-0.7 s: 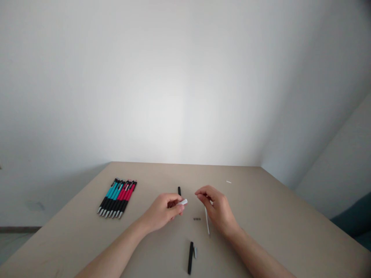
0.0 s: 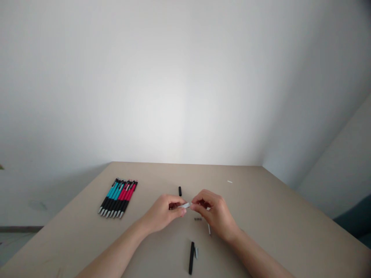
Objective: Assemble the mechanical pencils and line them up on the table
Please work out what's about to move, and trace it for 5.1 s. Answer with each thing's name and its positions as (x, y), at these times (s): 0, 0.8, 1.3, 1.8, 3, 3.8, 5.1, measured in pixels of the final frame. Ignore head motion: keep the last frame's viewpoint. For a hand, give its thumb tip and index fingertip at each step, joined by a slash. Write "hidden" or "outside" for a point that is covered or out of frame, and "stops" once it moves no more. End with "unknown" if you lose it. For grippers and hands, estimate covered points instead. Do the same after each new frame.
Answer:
white pen barrel: (182, 206) (182, 208) (183, 207) (181, 201) (177, 201) (176, 196) (177, 203)
thin white refill: (209, 225) (209, 225) (209, 225) (199, 207) (194, 201) (185, 188) (188, 199)
small metal spring: (198, 219) (198, 219) (198, 219) (198, 219) (198, 219) (198, 219) (201, 194)
left hand: (187, 211)/(184, 218) (189, 212)/(189, 220) (190, 209)/(189, 215) (186, 202)/(186, 206) (183, 203)/(183, 207) (180, 197)/(183, 198) (183, 201)/(180, 209)
right hand: (191, 205)/(193, 207) (188, 209)/(189, 204) (192, 204)/(193, 203) (206, 209)/(205, 215) (203, 200)/(202, 206) (203, 197)/(201, 185) (204, 192)/(201, 193)

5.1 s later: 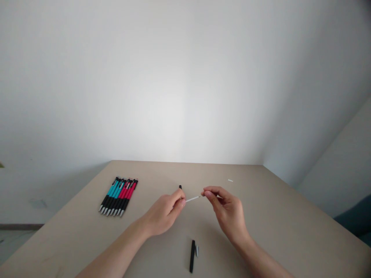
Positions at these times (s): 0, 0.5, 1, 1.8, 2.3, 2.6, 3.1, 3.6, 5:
white pen barrel: (179, 202) (180, 202) (179, 202) (180, 202) (181, 204) (180, 204) (176, 190) (178, 194) (175, 202)
thin white refill: (192, 199) (192, 199) (192, 199) (192, 199) (192, 201) (191, 201) (181, 179) (186, 183) (185, 183)
small metal spring: (203, 194) (202, 195) (201, 195) (199, 196) (196, 200) (195, 199) (183, 175) (189, 180) (187, 180)
black pen grip section: (192, 256) (192, 256) (192, 256) (192, 256) (192, 256) (192, 256) (193, 256) (182, 230) (193, 209)
left hand: (185, 200)/(182, 209) (185, 201)/(182, 210) (186, 200)/(183, 209) (186, 200)/(183, 209) (188, 203)/(185, 214) (188, 203)/(183, 215) (179, 184)/(180, 194) (182, 189)/(182, 198) (184, 190)/(181, 201)
right hand: (206, 192)/(203, 192) (205, 193)/(201, 194) (203, 194)/(200, 195) (202, 195)/(198, 196) (197, 199)/(195, 202) (197, 200)/(195, 197) (203, 258)/(189, 260) (193, 244)/(186, 241) (197, 210)/(191, 212)

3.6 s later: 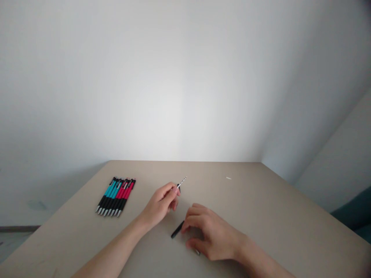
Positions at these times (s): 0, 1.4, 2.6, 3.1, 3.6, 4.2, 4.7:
white pen barrel: (174, 193) (172, 201) (175, 206) (177, 208) (180, 207) (177, 206) (175, 207)
thin white refill: (182, 181) (181, 182) (186, 198) (186, 201) hidden hidden hidden
small metal spring: (185, 178) (183, 179) (189, 197) hidden hidden hidden hidden
black pen grip section: (179, 229) (190, 207) (201, 189) (195, 196) (193, 200) (192, 203) (191, 204)
left hand: (179, 188)/(179, 197) (181, 189)/(177, 200) (185, 203)/(179, 215) (185, 200)/(189, 207) (187, 209)/(188, 217) (188, 208)/(188, 210) (184, 209)/(183, 215)
right hand: (189, 243)/(183, 239) (194, 208)/(188, 210) (202, 189)/(203, 189) (195, 196)/(194, 196) (192, 202)/(191, 202) (193, 203)/(191, 207) (193, 205)/(190, 207)

